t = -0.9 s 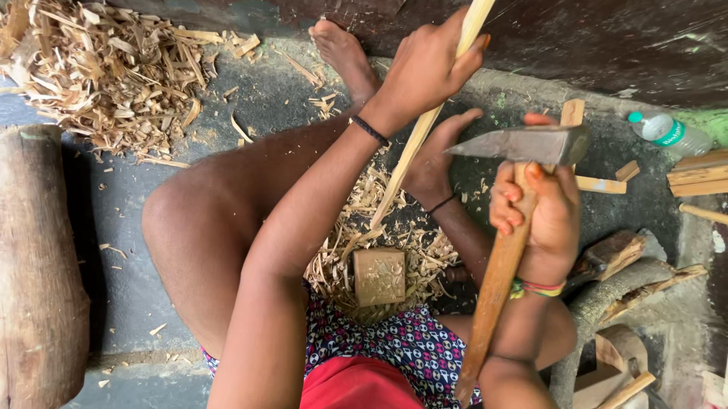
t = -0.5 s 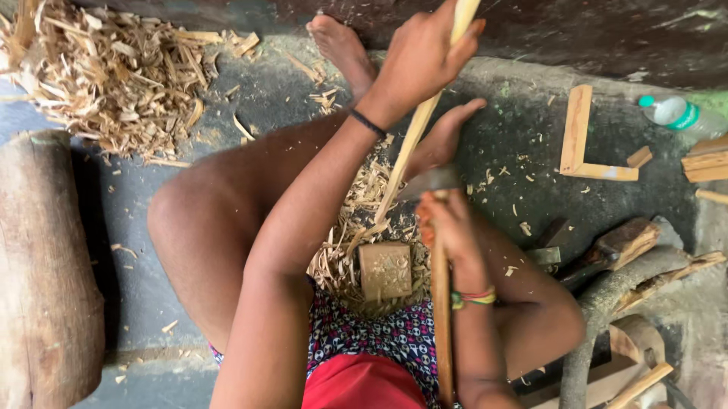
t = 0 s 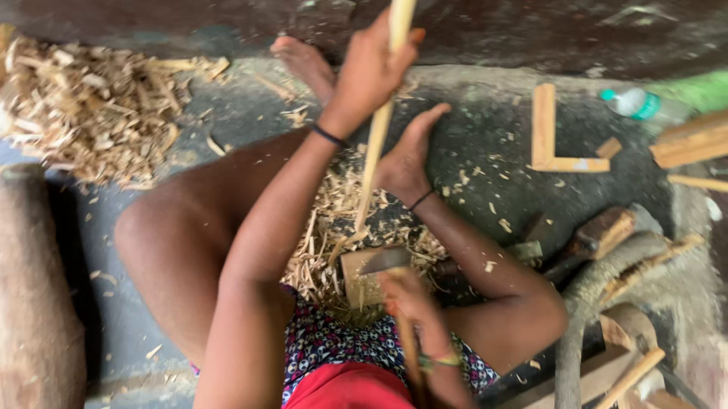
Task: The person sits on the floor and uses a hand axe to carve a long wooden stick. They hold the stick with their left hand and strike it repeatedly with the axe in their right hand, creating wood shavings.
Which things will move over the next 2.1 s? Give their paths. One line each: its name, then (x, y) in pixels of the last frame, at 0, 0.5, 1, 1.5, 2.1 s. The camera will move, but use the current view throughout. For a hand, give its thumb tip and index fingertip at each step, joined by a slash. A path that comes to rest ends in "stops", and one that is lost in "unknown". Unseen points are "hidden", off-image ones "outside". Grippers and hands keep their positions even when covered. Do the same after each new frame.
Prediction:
long pale wooden stick: (381, 117) (412, 151) (398, 185) (384, 183) (366, 157)
left hand: (410, 41)/(407, 13) (454, 105)/(449, 104) (445, 144)/(435, 146) (423, 124)/(425, 122) (387, 95)/(389, 110)
right hand: (376, 278)/(378, 260) (379, 279)/(380, 257) (391, 275)/(392, 262) (389, 273)/(389, 251) (395, 265)/(396, 247)

